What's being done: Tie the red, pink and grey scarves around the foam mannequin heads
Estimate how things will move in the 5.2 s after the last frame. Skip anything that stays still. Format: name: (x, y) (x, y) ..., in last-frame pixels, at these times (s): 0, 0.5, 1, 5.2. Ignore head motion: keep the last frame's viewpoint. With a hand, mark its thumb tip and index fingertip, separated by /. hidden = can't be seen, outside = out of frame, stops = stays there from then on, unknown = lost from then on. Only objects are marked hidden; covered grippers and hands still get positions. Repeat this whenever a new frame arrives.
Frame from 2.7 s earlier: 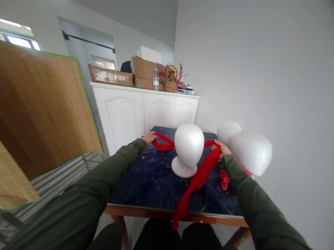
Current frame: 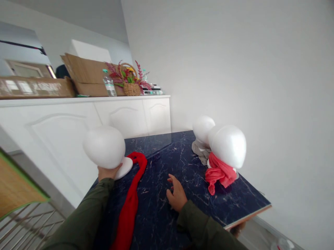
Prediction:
white foam mannequin head: (106, 150) (104, 153) (100, 159) (100, 159)
white foam mannequin head: (227, 149) (227, 149) (227, 149) (76, 185)
pink scarf: (219, 174) (219, 174) (216, 173) (142, 227)
right hand: (169, 192)/(169, 175) (193, 186)/(194, 176) (221, 171)/(227, 170) (169, 233)/(164, 211)

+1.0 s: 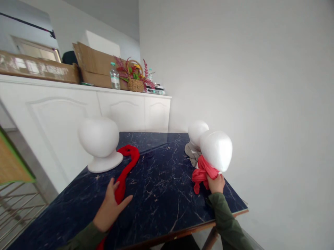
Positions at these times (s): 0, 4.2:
white foam mannequin head: (216, 153) (68, 166)
pink scarf: (203, 174) (125, 214)
left hand: (130, 191)/(113, 178) (81, 187)/(75, 176)
right hand: (208, 173)/(213, 173) (150, 222)/(149, 201)

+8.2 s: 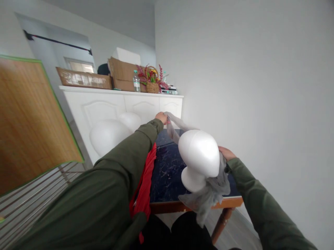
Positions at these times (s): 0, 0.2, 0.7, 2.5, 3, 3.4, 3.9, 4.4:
white foam mannequin head: (198, 158) (198, 158) (198, 158) (76, 175) stops
grey scarf: (214, 184) (223, 133) (158, 167) (156, 176) stops
left hand: (171, 113)/(170, 112) (166, 96)/(167, 92) (154, 114)/(158, 112) unknown
right hand: (216, 144)/(215, 145) (232, 129)/(231, 127) (184, 215)/(174, 194) (111, 209)/(109, 186) (172, 185)/(168, 175) unknown

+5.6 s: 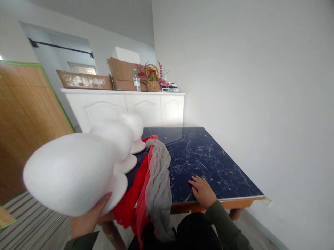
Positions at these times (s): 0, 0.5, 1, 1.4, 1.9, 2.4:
white foam mannequin head: hidden (73, 190) (201, 151) (201, 154) stops
grey scarf: (159, 184) (159, 184) (159, 184) (159, 184) (160, 176) (179, 183)
right hand: (194, 188)/(188, 181) (194, 193)/(192, 180) (199, 174)/(203, 163) (202, 186)/(207, 179) (158, 176)/(157, 181) (182, 183)/(185, 191)

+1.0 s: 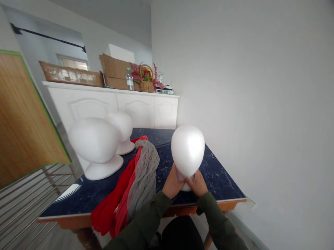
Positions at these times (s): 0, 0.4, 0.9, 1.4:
grey scarf: (143, 179) (143, 179) (142, 179) (157, 186)
left hand: (185, 178)/(180, 160) (148, 193)/(144, 182) (146, 196)/(150, 195) (149, 187)/(154, 170)
right hand: (186, 177)/(191, 167) (188, 189)/(193, 183) (143, 179)/(142, 185) (164, 187)/(167, 195)

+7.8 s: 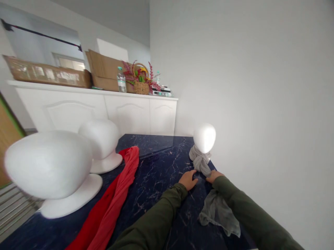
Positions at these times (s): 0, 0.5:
grey scarf: (207, 175) (200, 162)
left hand: (198, 180)/(197, 172) (182, 221)/(180, 206)

